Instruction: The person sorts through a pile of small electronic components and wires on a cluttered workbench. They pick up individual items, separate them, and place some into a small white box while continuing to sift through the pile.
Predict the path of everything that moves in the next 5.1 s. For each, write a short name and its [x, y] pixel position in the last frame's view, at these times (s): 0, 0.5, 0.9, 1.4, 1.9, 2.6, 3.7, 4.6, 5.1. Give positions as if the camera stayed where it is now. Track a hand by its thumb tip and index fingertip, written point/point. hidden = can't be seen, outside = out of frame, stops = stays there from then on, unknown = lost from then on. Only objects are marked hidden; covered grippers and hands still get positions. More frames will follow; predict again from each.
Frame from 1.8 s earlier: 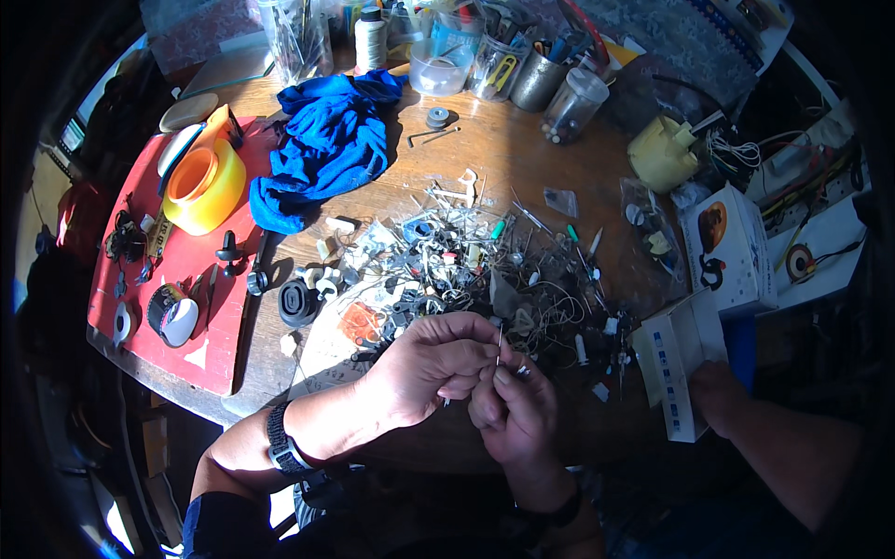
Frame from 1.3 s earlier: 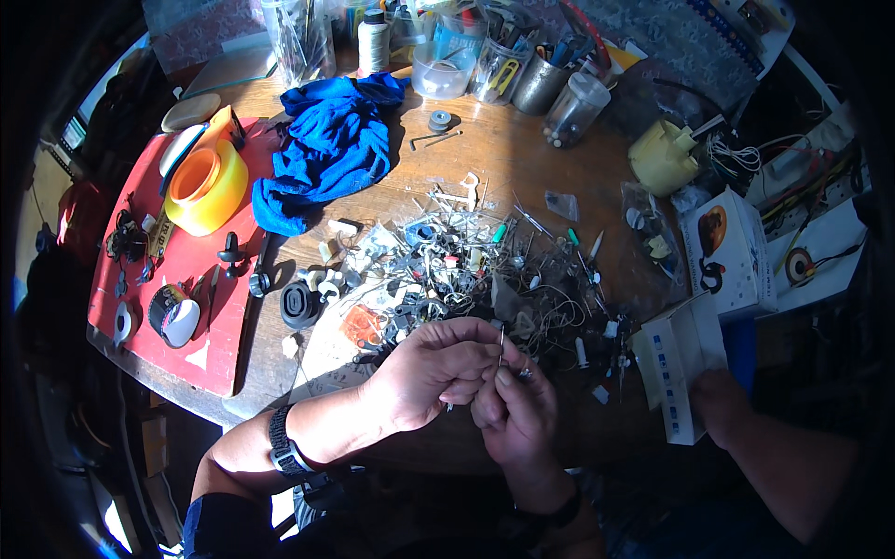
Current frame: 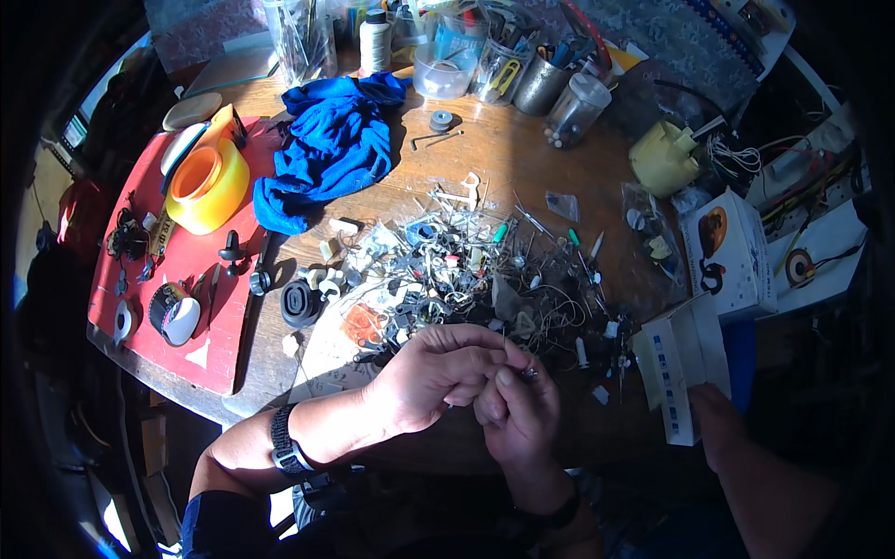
bundle of metal needles: [453, 386] [456, 368] [458, 354] [464, 345] [467, 340] [482, 379] [480, 404] [474, 384] [480, 381]
left hand: [491, 358]/[515, 357] [489, 360]/[510, 357] [439, 285]/[489, 306] [418, 264]/[492, 289] [433, 273]/[498, 291] [460, 296]/[524, 355] [473, 321]/[468, 414] [480, 314]/[519, 367] [466, 302]/[511, 345]
right hand: [505, 373]/[499, 353] [502, 375]/[500, 350] [514, 371]/[506, 361] [508, 368]/[501, 370] [474, 371]/[472, 380] [514, 365]/[507, 337] [507, 390]/[509, 378] [560, 363]/[547, 370] [489, 366]/[498, 367]

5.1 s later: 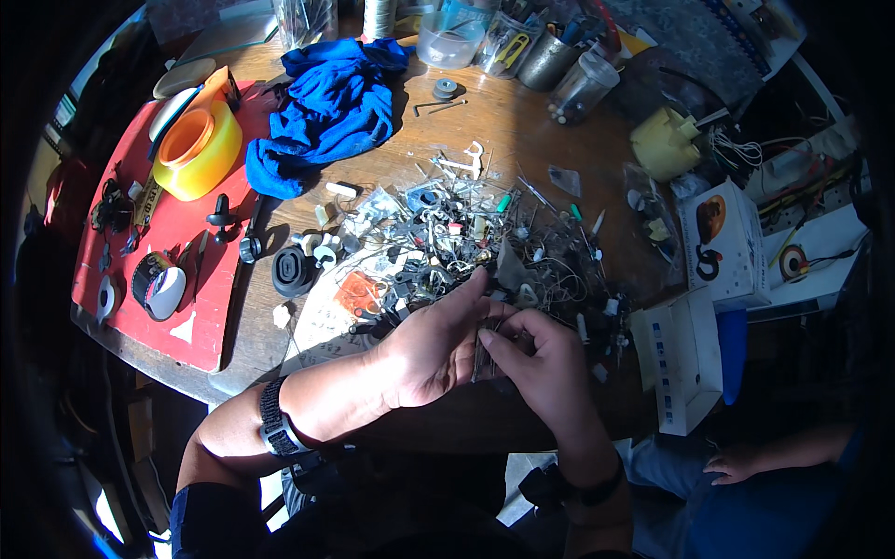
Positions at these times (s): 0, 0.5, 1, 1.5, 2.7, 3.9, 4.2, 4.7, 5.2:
bundle of metal needles: [482, 355] [487, 349] [484, 344] [460, 336] hidden [469, 348] hidden hidden hidden
left hand: [469, 272]/[514, 318] [468, 272]/[515, 317] [476, 277]/[515, 315] [451, 261]/[492, 295] [502, 382]/[507, 379] [498, 311]/[507, 306] [554, 345]/[535, 335] [580, 393]/[572, 330] [507, 423]/[520, 378]
right hand: [491, 340]/[500, 341] [498, 338]/[498, 336] [526, 329]/[526, 325] [584, 346]/[572, 345] [567, 346]/[554, 366] [530, 334]/[495, 328] [533, 334]/[510, 343] [569, 324]/[538, 317] [586, 362]/[563, 379]

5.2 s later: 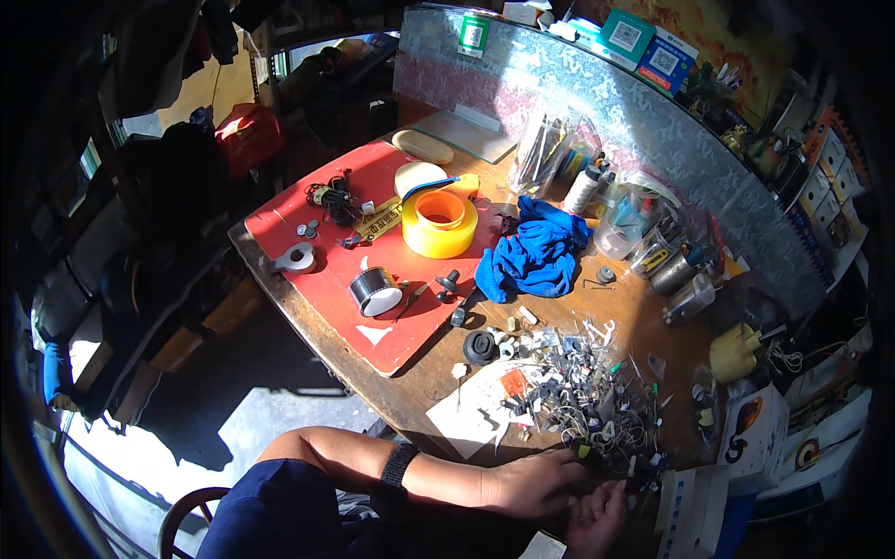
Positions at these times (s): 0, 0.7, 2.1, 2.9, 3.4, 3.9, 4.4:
bundle of metal needles: hidden hidden hidden [586, 438] [600, 450] [597, 448] [589, 451]
left hand: [565, 503]/[585, 477] [567, 434]/[577, 449] [563, 417]/[585, 436] [583, 424]/[601, 436] [597, 429]/[611, 440] [593, 433]/[605, 441] [591, 434]/[601, 437]
right hand: [628, 484]/[609, 489] [571, 437]/[558, 456] [558, 443]/[570, 442] [569, 447]/[575, 434] [599, 444]/[598, 436] [605, 447]/[602, 430] [599, 442]/[602, 435]

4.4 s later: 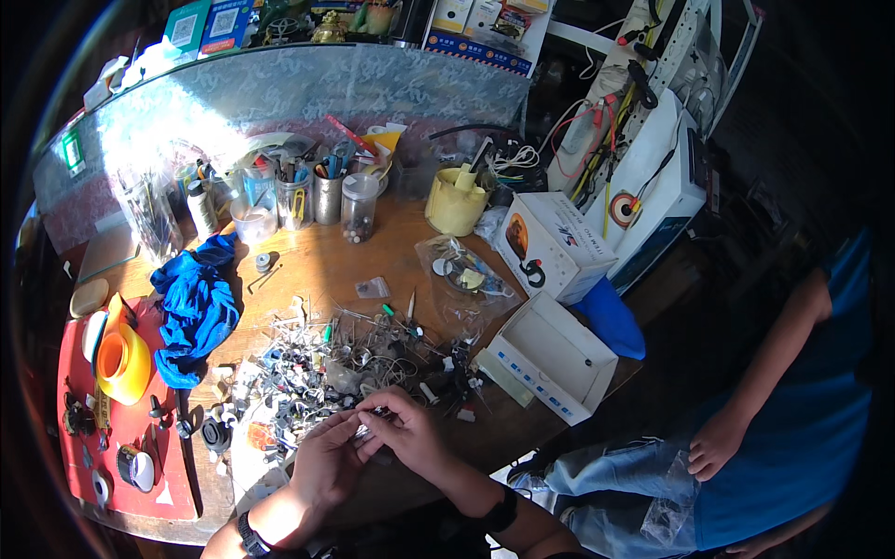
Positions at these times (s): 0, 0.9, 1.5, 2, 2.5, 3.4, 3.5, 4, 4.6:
bundle of metal needles: [366, 430] [366, 438] [367, 442] [368, 447] [307, 388] hidden hidden hidden [252, 392]
left hand: [351, 417]/[365, 410] [357, 425]/[369, 421] [386, 442]/[402, 449] [366, 428]/[383, 449] [310, 399]/[324, 414] [264, 361]/[274, 378] [264, 362]/[274, 379] [267, 360]/[277, 377] [258, 377]/[270, 393]
right hand: [365, 417]/[364, 407] [374, 432]/[374, 426] [383, 432]/[379, 428] [371, 414]/[367, 415] [436, 227]/[427, 234] [442, 142]/[449, 156] [441, 141]/[446, 156] [444, 138]/[446, 155] [467, 157]/[467, 156]

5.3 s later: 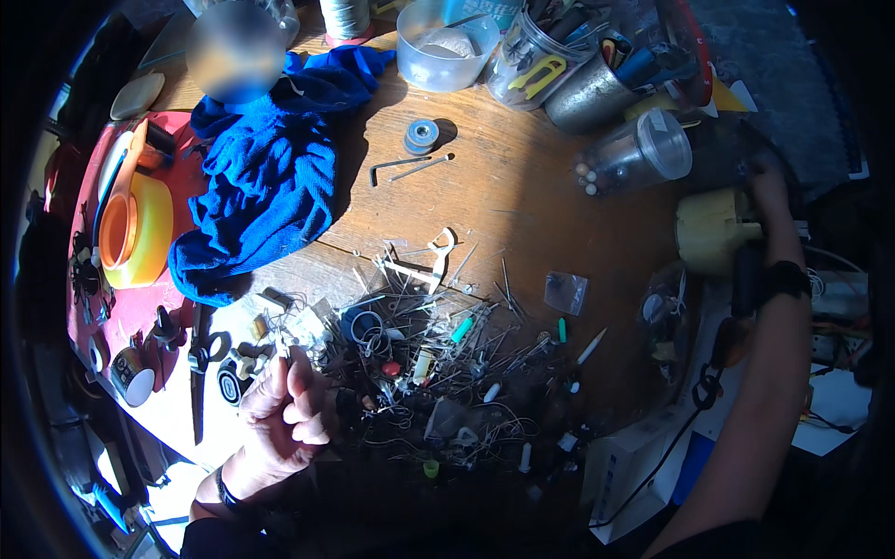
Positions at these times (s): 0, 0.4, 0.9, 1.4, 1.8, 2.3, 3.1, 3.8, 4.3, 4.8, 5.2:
bundle of metal needles: [284, 352] [316, 369] [345, 392] [363, 419] [392, 422] hidden hidden hidden [294, 384] [310, 382] [307, 404]
small clear plastic bag: [449, 421] [449, 421] [437, 411] [410, 446] [433, 438] [487, 410] hidden hidden hidden hidden hidden
small blue disc: [364, 324] [364, 324] [364, 324] [364, 324] [364, 324] [364, 324] hidden hidden [371, 359] [367, 374] [382, 388]
left hand: [270, 357]/[291, 389] [300, 359]/[327, 382] [294, 351]/[379, 386] [386, 436]/[387, 442] [425, 454]/[427, 453] [301, 375]/[320, 396] [227, 330]/[245, 346] [247, 354]/[264, 372] [323, 393]/[334, 391] [335, 388]/[350, 406] [338, 404]/[346, 433]
right hand: [749, 167]/[750, 157] [574, 317]/[553, 281] [458, 418]/[457, 411] [442, 435]/[445, 433] [462, 434]/[458, 423] [515, 408]/[504, 404] [407, 363]/[392, 341] [412, 323]/[411, 304] [388, 379]/[386, 356] [355, 404]/[351, 369] [376, 376]/[381, 373]

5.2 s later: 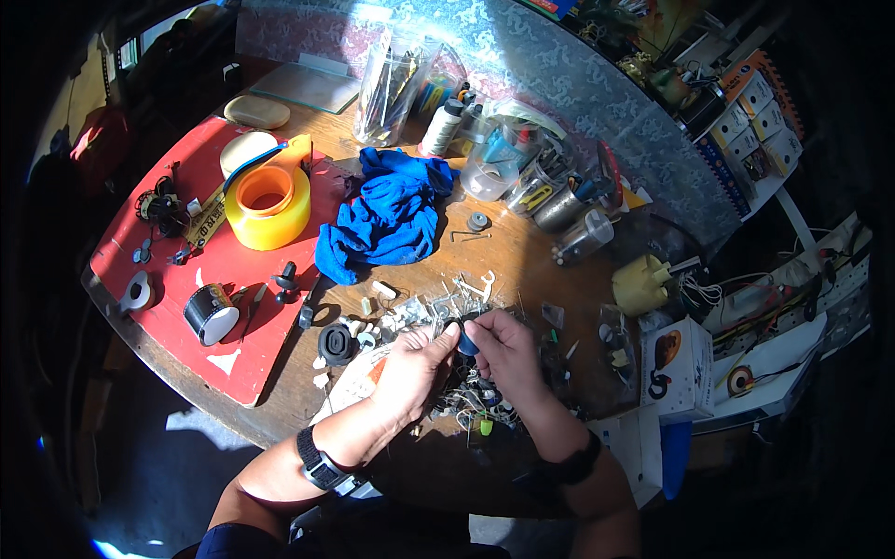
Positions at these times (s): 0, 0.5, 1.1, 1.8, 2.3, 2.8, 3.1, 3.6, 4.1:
bundle of metal needles: [431, 335] [444, 342] [474, 365] [483, 375] [494, 416] [497, 421] [509, 428] hidden hidden
small blue disc: [468, 341] [481, 347] [535, 187] hidden hidden hidden hidden hidden hidden
orange translucent plastic piece: [379, 370] [379, 370] [379, 370] [379, 370] [379, 370] [379, 370] [379, 370] [381, 379] [398, 356]
left hand: [458, 330]/[458, 354] [464, 341]/[474, 361] [491, 367]/[485, 391] [503, 381]/[505, 397] [518, 426]/[520, 423] [518, 441]/[524, 424] [516, 443]/[522, 432] [503, 478]/[512, 470] [501, 490]/[499, 480]
right hand: [470, 327]/[468, 331] [472, 345]/[468, 343] [535, 189]/[532, 184] [518, 217]/[513, 217] [498, 408]/[501, 402] [501, 411]/[506, 405] [499, 407]/[504, 404] [392, 391]/[392, 370] [418, 371]/[404, 340]

